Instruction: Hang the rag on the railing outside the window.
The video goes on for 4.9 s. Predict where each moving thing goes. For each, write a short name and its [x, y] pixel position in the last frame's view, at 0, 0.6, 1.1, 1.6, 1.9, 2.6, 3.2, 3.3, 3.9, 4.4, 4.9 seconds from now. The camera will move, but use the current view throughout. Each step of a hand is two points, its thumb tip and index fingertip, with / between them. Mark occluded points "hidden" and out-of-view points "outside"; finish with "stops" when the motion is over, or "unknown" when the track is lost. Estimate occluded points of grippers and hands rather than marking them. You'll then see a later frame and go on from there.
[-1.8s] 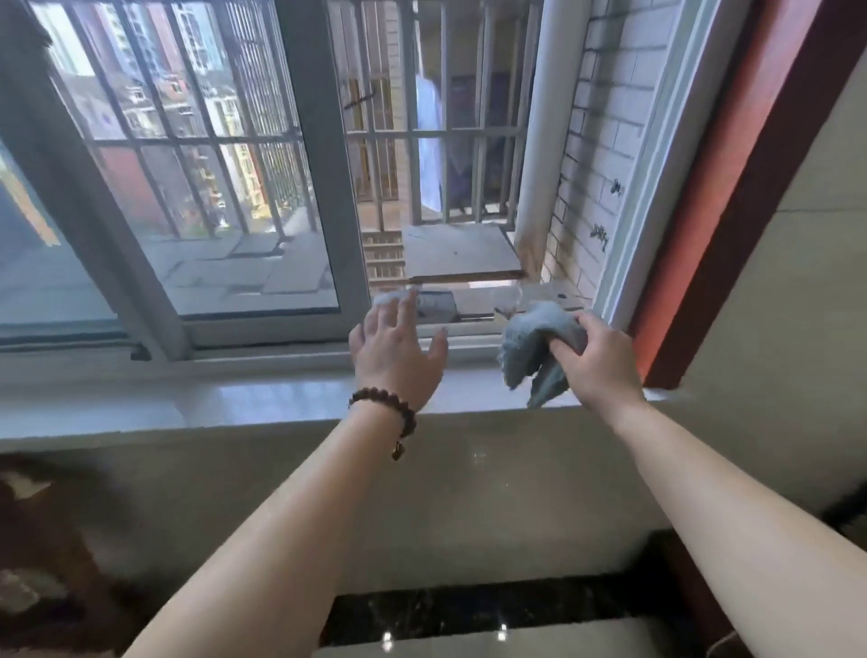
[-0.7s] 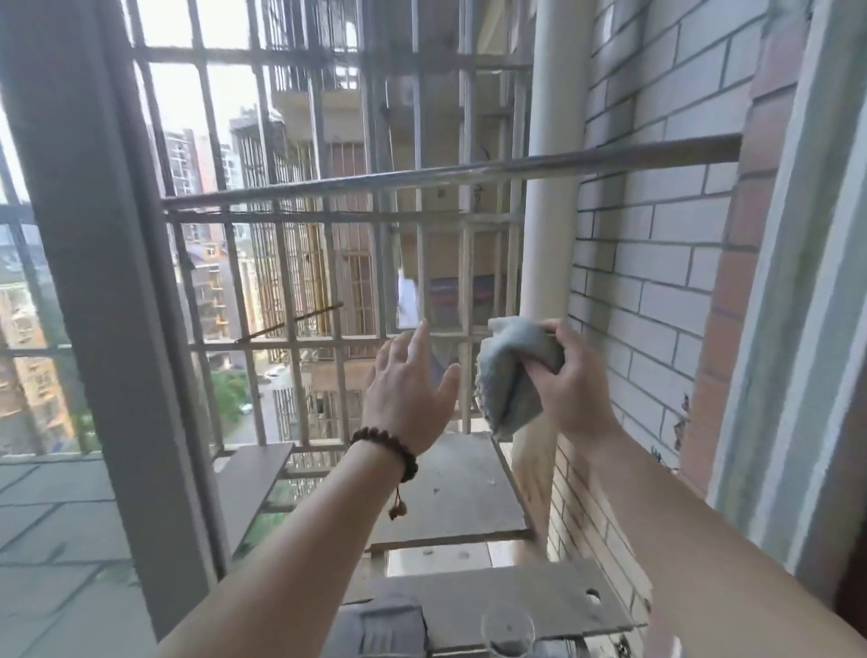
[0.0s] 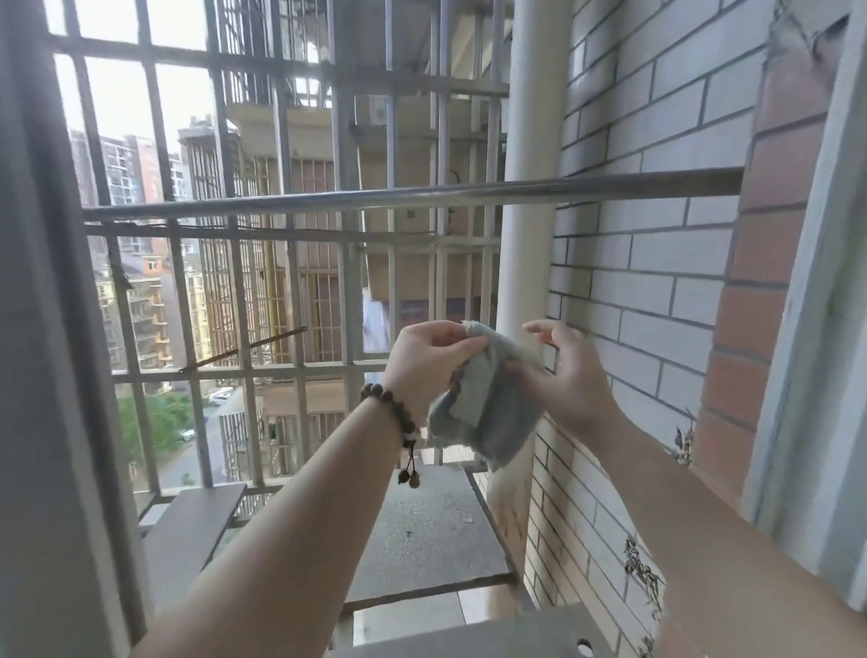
gray-green rag with scalloped edges: [485, 396] [477, 391] [543, 370] [509, 328] [503, 251] [506, 240] stops
left hand: [484, 338]/[483, 341] [486, 326]/[490, 333] [462, 266]/[452, 269] [399, 244]/[395, 248] [395, 171]/[389, 159] [428, 153]/[423, 145] [375, 157]/[394, 154] [387, 160]/[403, 157] [415, 173]/[426, 173] [383, 218]/[383, 231] [423, 246]/[429, 252]
right hand: [505, 360]/[521, 333] [497, 334]/[497, 343] [556, 232]/[559, 248] [639, 220]/[622, 227] [654, 144]/[645, 138] [563, 148]/[572, 145] [589, 152]/[590, 157] [583, 154]/[585, 158] [586, 160]/[580, 171] [628, 192]/[638, 201] [593, 248]/[583, 262]

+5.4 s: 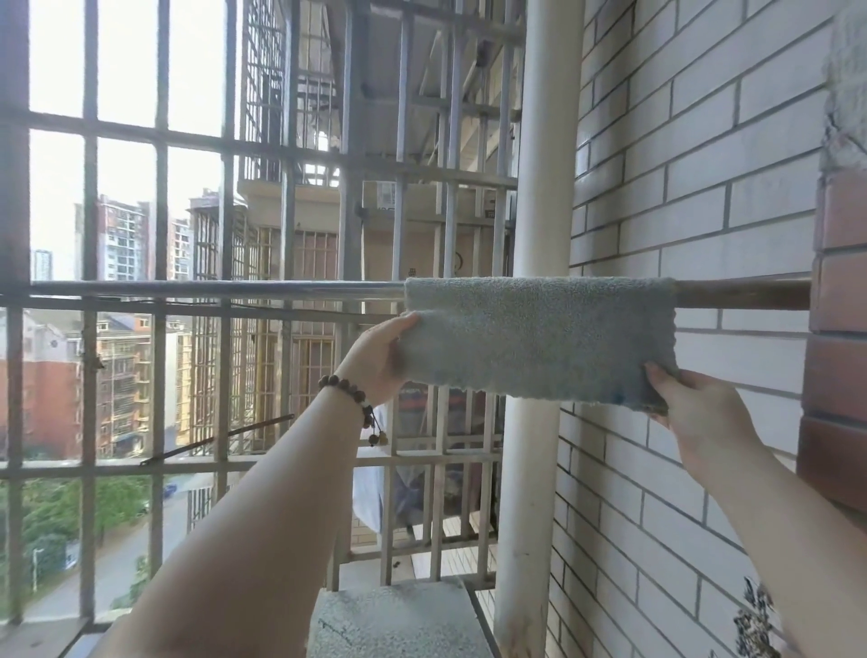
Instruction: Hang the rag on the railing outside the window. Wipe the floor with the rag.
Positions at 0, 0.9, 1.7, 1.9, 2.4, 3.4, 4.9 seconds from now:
left hand: [417, 313]/[431, 319] [409, 363]/[394, 358] [412, 632]/[376, 552] outside outside unknown
right hand: [643, 363]/[638, 379] [648, 387]/[652, 389] [541, 622]/[537, 590] outside outside unknown

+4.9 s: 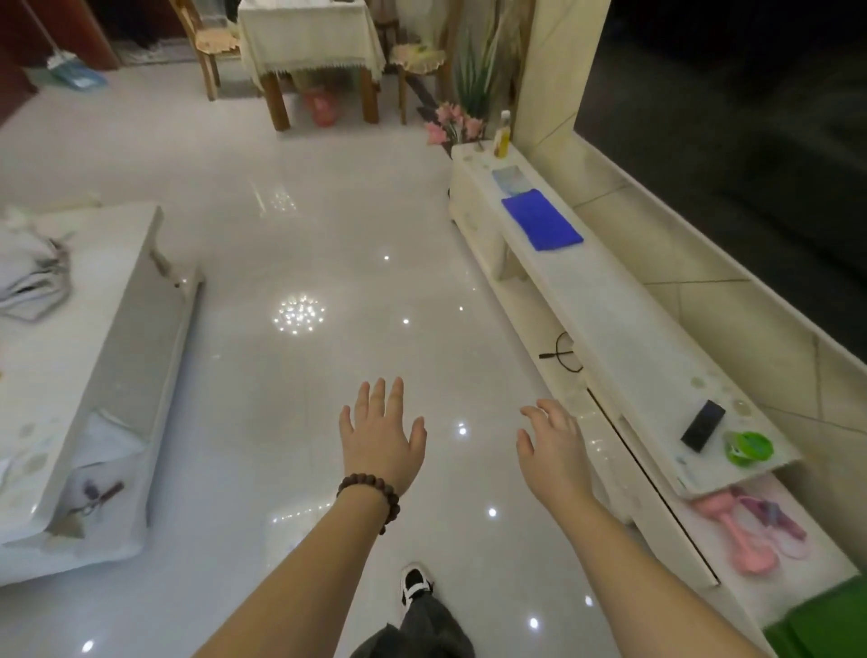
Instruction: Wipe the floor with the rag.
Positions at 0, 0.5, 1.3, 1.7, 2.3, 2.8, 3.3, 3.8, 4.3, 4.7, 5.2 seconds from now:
bright blue rag: [542, 220] [542, 220] [542, 220] [542, 220] [542, 220] [541, 221] [534, 205] [529, 200] [531, 217] [528, 208] [466, 146]
left hand: [417, 410]/[394, 371] [437, 243]/[421, 222] [488, 136]/[482, 127] [489, 128]/[492, 122] [524, 197]/[533, 189] [526, 212]/[532, 203] [520, 216]/[528, 208] [506, 194]/[510, 197] [493, 199]/[497, 191] [479, 184]/[479, 176] [416, 135]/[409, 127]
right hand: [525, 436]/[526, 417] [515, 267]/[516, 258] [536, 156]/[541, 155] [532, 159]/[540, 162] [546, 220]/[555, 224] [553, 237]/[567, 238] [542, 195]/[545, 192] [516, 195]/[526, 199] [514, 215]/[530, 211] [520, 208]/[528, 205] [458, 154]/[460, 144]

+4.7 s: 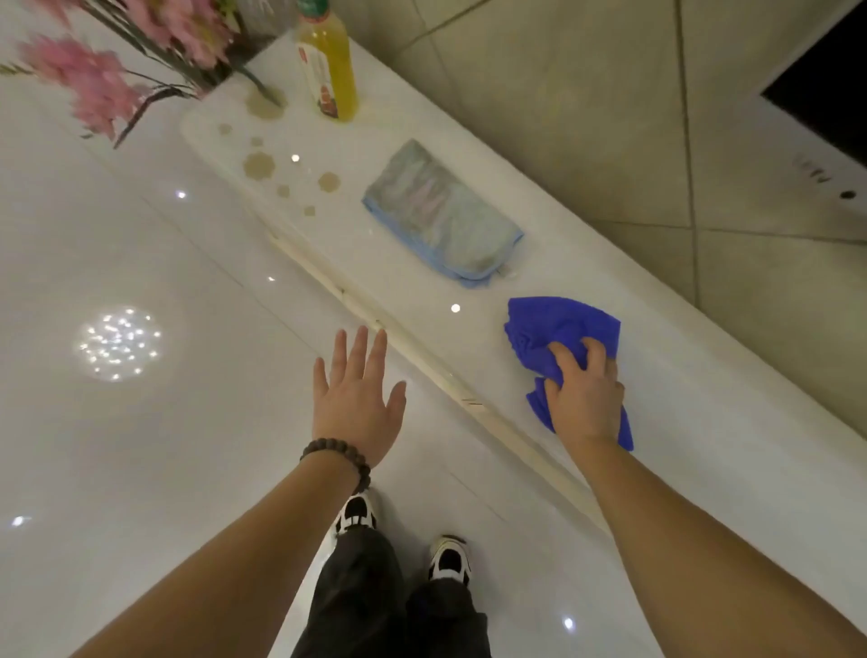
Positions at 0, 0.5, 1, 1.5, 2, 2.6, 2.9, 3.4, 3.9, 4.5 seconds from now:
bright blue rag: [569, 364] [310, 412] outside outside outside [86, 292] [87, 291] [99, 256] [84, 222] [92, 218]
left hand: [400, 374]/[376, 325] outside outside outside outside [34, 341]/[8, 327] [35, 331]/outside [38, 327]/[6, 320] [47, 329]/[25, 326] [49, 331]/[26, 328]
right hand: [551, 375]/[560, 343] [304, 486]/[278, 417] outside outside outside [64, 297]/[79, 277] [59, 301]/[65, 275] [69, 269]/[82, 240] [63, 239]/[63, 216] [74, 230]/[74, 210]

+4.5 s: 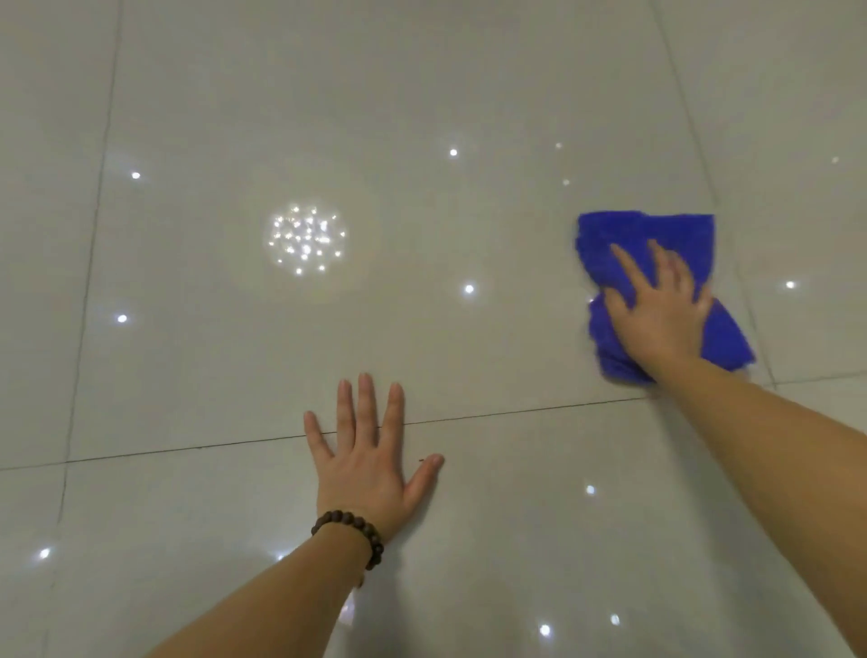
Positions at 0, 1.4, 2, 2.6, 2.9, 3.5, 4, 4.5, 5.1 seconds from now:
bright blue rag: [657, 296] [771, 646] [726, 545] [664, 533] [682, 547] [652, 631] outside [354, 588] [289, 454]
left hand: [433, 449]/[390, 391] [489, 530]/[445, 452] [453, 557]/[387, 488] [417, 607]/[334, 547] [420, 610]/[336, 549] [418, 614]/[344, 544] outside/[427, 617] outside/[248, 630] outside/[259, 624]
right hand: [609, 293]/[624, 250] [715, 603]/[763, 576] [678, 506]/[724, 485] [609, 502]/[655, 474] [630, 543]/[646, 487] [604, 644]/[606, 574] outside/[469, 641] [336, 638]/[298, 589] [227, 471]/[232, 414]

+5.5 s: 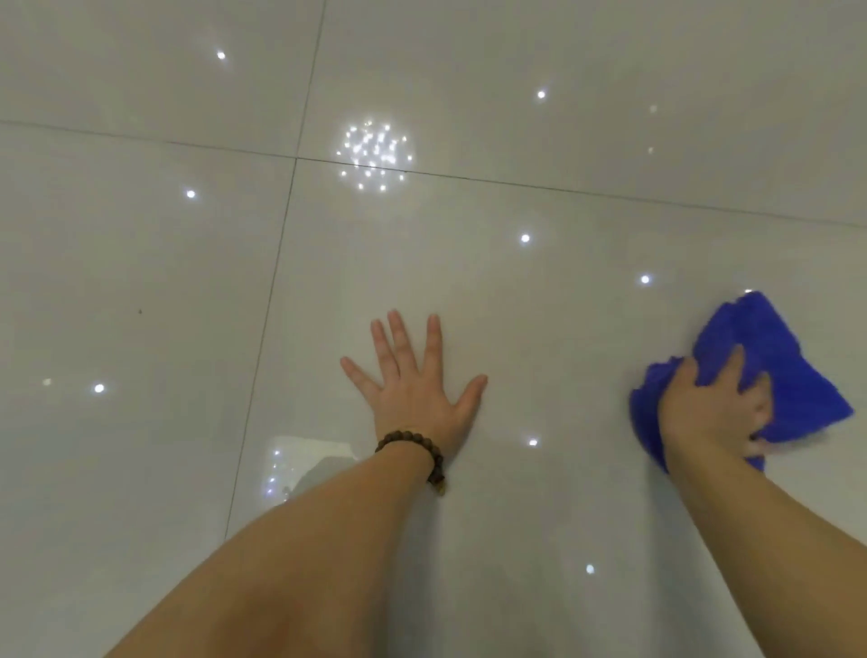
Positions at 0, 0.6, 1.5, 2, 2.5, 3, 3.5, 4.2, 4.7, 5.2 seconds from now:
bright blue rag: [734, 388] [726, 436] outside outside outside outside outside outside outside [725, 562]
left hand: [478, 371]/[427, 314] [574, 459]/[520, 400] [672, 563]/[616, 491] [664, 561]/[615, 491] [666, 564]/[616, 493] outside/[586, 622] outside/[589, 618] outside/[585, 614] outside/[346, 620] outside/[346, 615]
right hand: [692, 360]/[741, 351] [673, 410]/[705, 380] outside outside outside outside outside outside outside [666, 533]/[711, 516]

